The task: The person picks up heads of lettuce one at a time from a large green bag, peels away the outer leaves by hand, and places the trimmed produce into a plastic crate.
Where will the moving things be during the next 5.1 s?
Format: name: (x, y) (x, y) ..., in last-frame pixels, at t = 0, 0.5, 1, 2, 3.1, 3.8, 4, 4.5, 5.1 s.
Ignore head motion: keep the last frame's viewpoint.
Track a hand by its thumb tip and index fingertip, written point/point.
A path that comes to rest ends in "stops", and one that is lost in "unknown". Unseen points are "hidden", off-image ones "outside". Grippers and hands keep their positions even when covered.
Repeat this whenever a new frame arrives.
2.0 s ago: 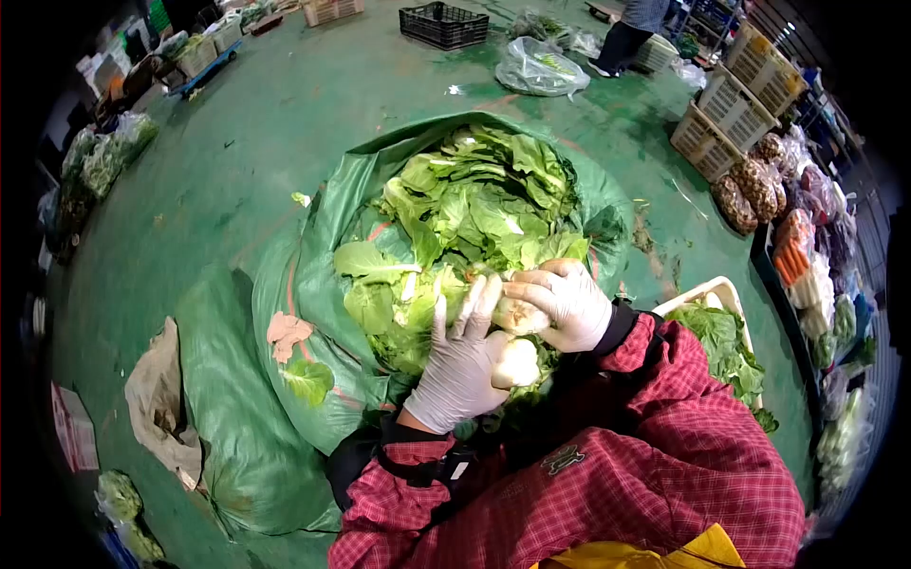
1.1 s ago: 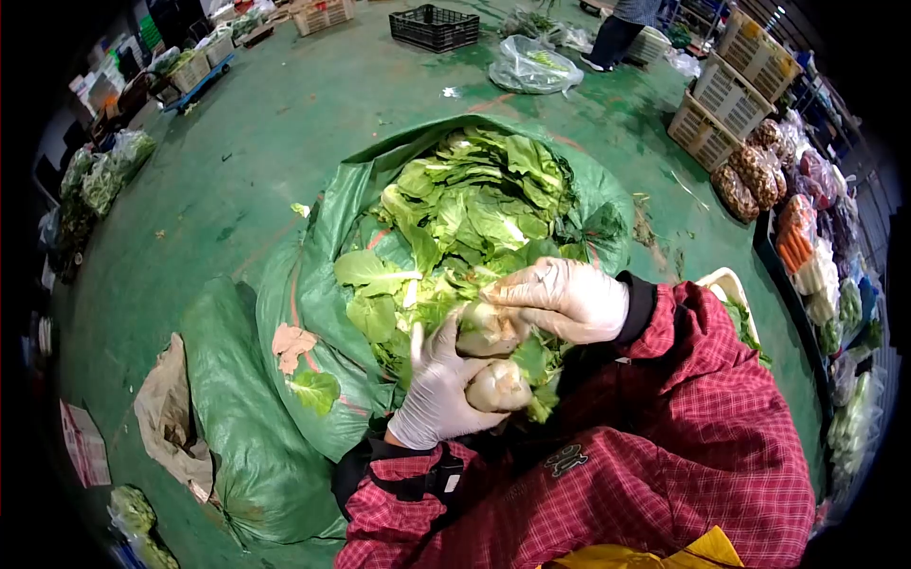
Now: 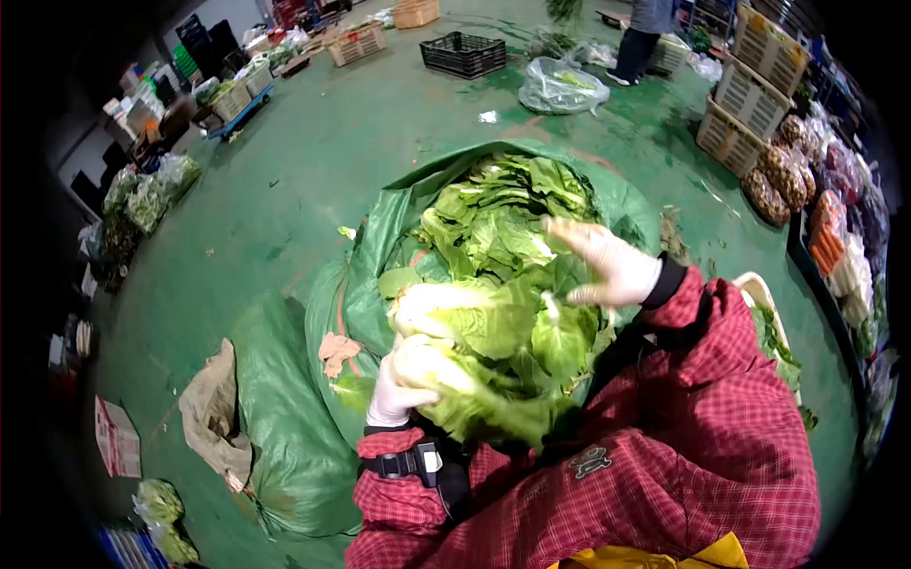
lettuce head with white stem: (463, 395) (500, 422) (565, 338) (803, 353) (753, 466) hidden hidden hidden hidden
lettuce head with white stem: (470, 316) (584, 379) (648, 368) (793, 365) (788, 424) hidden hidden hidden hidden
lettuce head with white stem: hidden hidden hidden hidden hidden (482, 245) (482, 245) (477, 245) (476, 291)
left hand: (439, 397)/(438, 344) (491, 401)/(532, 354) (550, 371)/(590, 338) (767, 353)/(754, 390) (509, 289)/(536, 293) (407, 289)/(412, 280) stops
right hand: (570, 295)/(548, 222) (587, 323)/(559, 302) (651, 321)/(642, 236) (801, 425)/(824, 360) (771, 431)/(787, 401) (485, 281)/(470, 237) (488, 256)/(472, 222) (496, 258)/(478, 225) (506, 307)/(508, 272)

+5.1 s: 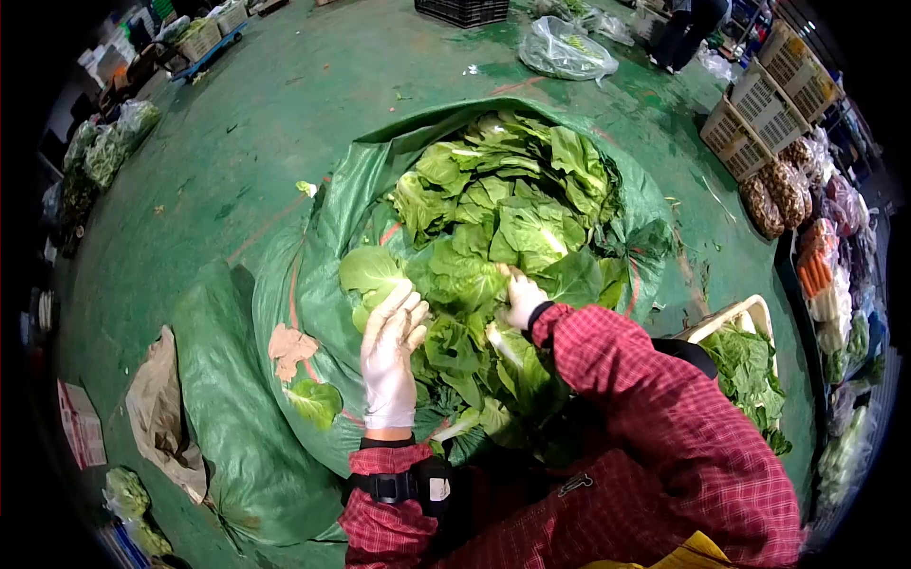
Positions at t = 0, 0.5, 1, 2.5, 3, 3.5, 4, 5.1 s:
lettuce head with white stem: (463, 282) (442, 302) (451, 312) (473, 350) (465, 362) (418, 338) (430, 335) (500, 395)
lettuce head with white stem: (538, 232) (538, 232) (538, 232) (538, 232) (538, 232) (538, 232) (521, 240) (477, 286)
white-ribbed lettuce leaf: hidden hidden hidden hidden (498, 364) (513, 292) hidden hidden
left hand: (395, 313)/(401, 287) (488, 353)/(466, 286) (477, 342)/(422, 296) (514, 380)/(474, 334) (495, 389)/(467, 344) (402, 333)/(381, 296) (480, 350)/(435, 289) (515, 428)/(513, 388)
right hand: (502, 309)/(507, 265) (496, 275)/(484, 305) (518, 310)/(515, 220) (494, 373)/(478, 339) (496, 322)/(490, 308) (547, 295)/(548, 291) (538, 272)/(550, 245) (498, 302)/(448, 263)

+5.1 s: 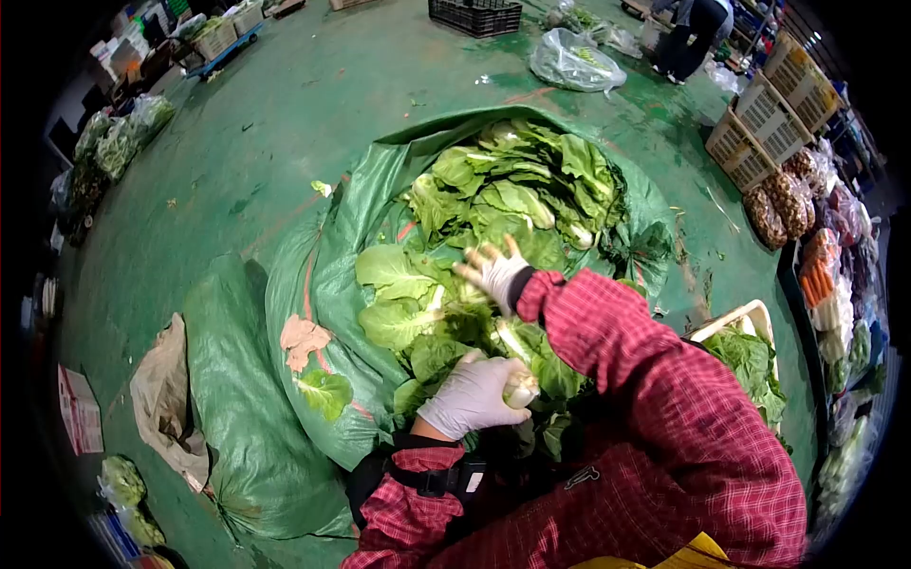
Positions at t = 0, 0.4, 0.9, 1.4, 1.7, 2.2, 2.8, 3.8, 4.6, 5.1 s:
lettuce head with white stem: (510, 384) (491, 350) (518, 391) (508, 379) (503, 378) (513, 385) (495, 384) (481, 466) (616, 463) (713, 506)
lettuce head with white stem: (491, 277) (496, 263) (504, 310) (464, 343) (459, 340) (459, 351) (481, 334) (543, 416) (693, 437) (738, 458)
long green lettuce leaf: hidden hidden (538, 264) (558, 237) (611, 247) hidden hidden hidden hidden hidden
left hand: (525, 414)/(523, 375) (515, 371)/(502, 329) (543, 411)/(537, 363) (525, 384)/(503, 354) (516, 391)/(498, 355) (521, 391)/(486, 348) (517, 396)/(504, 361) (484, 475)/(493, 425) (651, 453)/(620, 388) (766, 407)/(736, 341)
right hand: (509, 298)/(462, 259) (522, 282)/(516, 248) (548, 368)/(547, 294) (516, 323)/(531, 262) (529, 309)/(539, 267) (491, 331)/(507, 316) (588, 272)/(589, 232) (592, 376)/(597, 339) (712, 461)/(710, 386) (728, 495)/(753, 377)

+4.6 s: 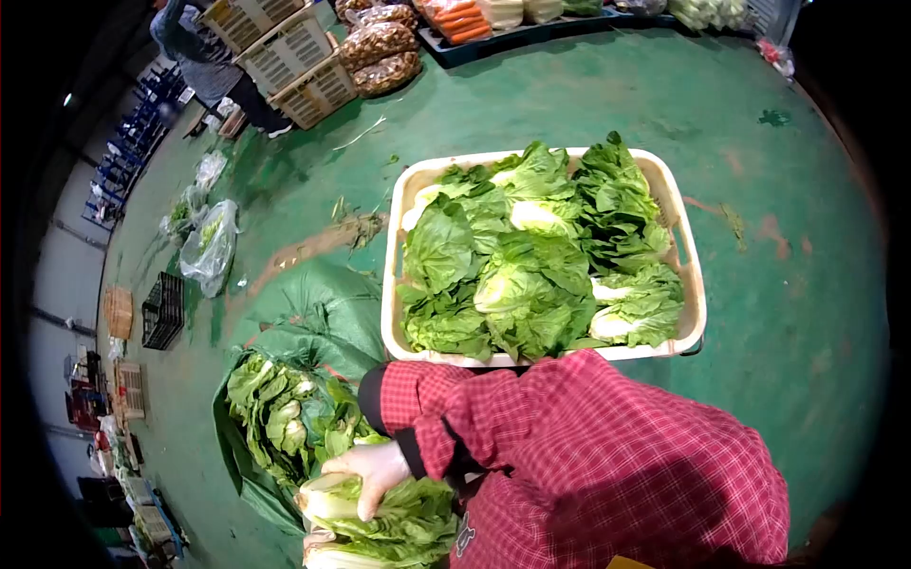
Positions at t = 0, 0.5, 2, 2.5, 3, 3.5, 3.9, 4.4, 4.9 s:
lettuce head with white stem: (363, 552) (378, 563) hidden hidden hidden hidden hidden hidden hidden
lettuce head with white stem: (288, 428) (288, 428) (288, 428) (289, 431) (282, 449) (304, 517) (313, 515) (329, 515) (317, 521)
left hand: (356, 540)/(329, 518) (285, 531)/(278, 479) (304, 544)/(301, 533) (306, 527)/(301, 522) (306, 525)/(303, 520) (316, 517)/(270, 528) (315, 529)/(287, 521) (325, 549)/(316, 523) (320, 530)/(298, 517)
right hand: (370, 520)/(323, 483) (391, 540)/(299, 479) (289, 447)/(258, 429) (301, 438)/(280, 438) (290, 460)/(276, 449) (278, 505)/(293, 507) (265, 516)/(258, 505) (249, 508)/(239, 499) (293, 515)/(284, 518)

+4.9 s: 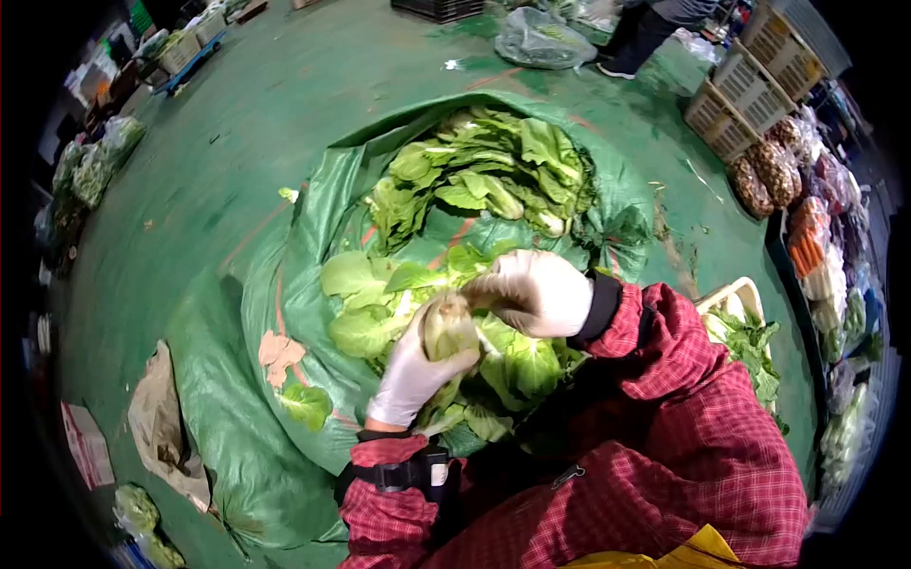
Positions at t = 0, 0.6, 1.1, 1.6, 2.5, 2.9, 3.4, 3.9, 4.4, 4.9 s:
lettuce head with white stem: (450, 330) (473, 359) (481, 359) (497, 360) (497, 401) (525, 463) (540, 509) outside outside outside
lettuce head with white stem: (548, 192) (545, 158) (531, 178) (481, 242) (433, 255) (496, 363) (529, 422) (574, 490) (569, 517) (553, 540)
left hand: (479, 362)/(449, 300) (472, 412)/(485, 334) (483, 409)/(495, 336) (496, 409)/(509, 339) (520, 402)/(503, 350) (523, 434)/(531, 410) (545, 502)/(544, 457) outside/(537, 510) outside/(545, 556) outside
right hand: (495, 311)/(471, 293) (534, 186)/(548, 126) (535, 206)/(526, 183) (462, 311)/(442, 294) (534, 304)/(491, 276) (565, 432)/(565, 425) (577, 415)/(510, 395) (570, 477)/(529, 472) (609, 510)/(541, 495) (615, 543)/(564, 535)

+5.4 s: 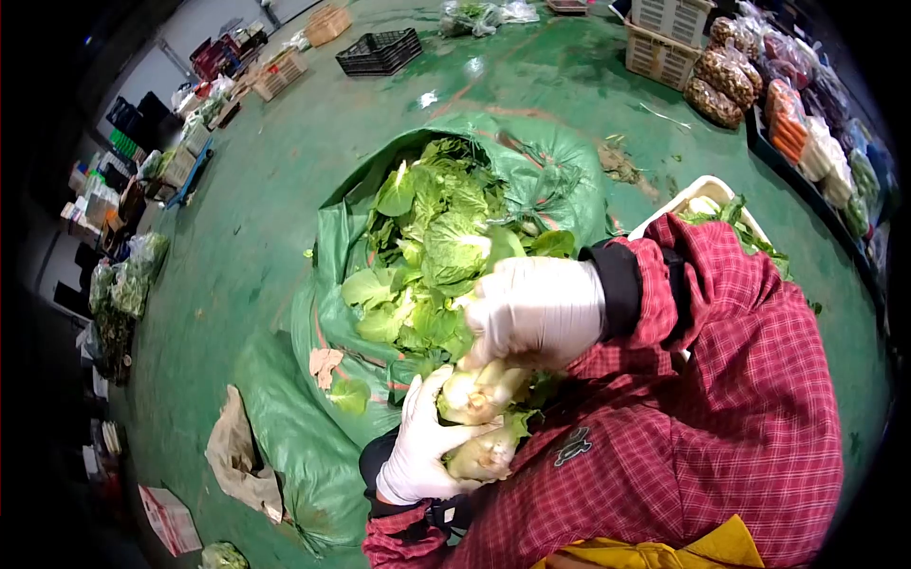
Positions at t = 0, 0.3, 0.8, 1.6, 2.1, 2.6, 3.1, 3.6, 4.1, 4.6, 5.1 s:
lettuce head with white stem: (484, 452) (503, 467) (509, 350) (843, 284) (738, 298) hidden hidden hidden hidden hidden hidden
lettuce head with white stem: (484, 393) (517, 417) (510, 330) (857, 241) (766, 279) hidden hidden hidden hidden hidden hidden
lettuce head with white stem: (455, 249) (455, 249) (455, 249) (455, 249) (455, 249) (455, 249) (453, 251) (408, 223) (387, 275) (392, 289) (390, 279)
left hand: (490, 474)/(496, 424) (528, 453)/(528, 397) (631, 357)/(610, 286) (826, 308)/(846, 201) (558, 286)/(539, 235) (437, 292)/(417, 272) (389, 282)/(367, 269) (380, 282)/(354, 251) (422, 297)/(386, 258) (408, 302)/(384, 263) (423, 299)/(377, 265)
right hand: (509, 369)/(479, 361) (448, 322)/(407, 303) (533, 398)/(524, 269) (837, 299)/(878, 222) (751, 296)/(755, 254) (554, 158)/(527, 104) (484, 258)/(480, 229) (436, 237)/(448, 208) (410, 269)/(394, 245) (421, 249)/(408, 224) (420, 288)/(385, 255)

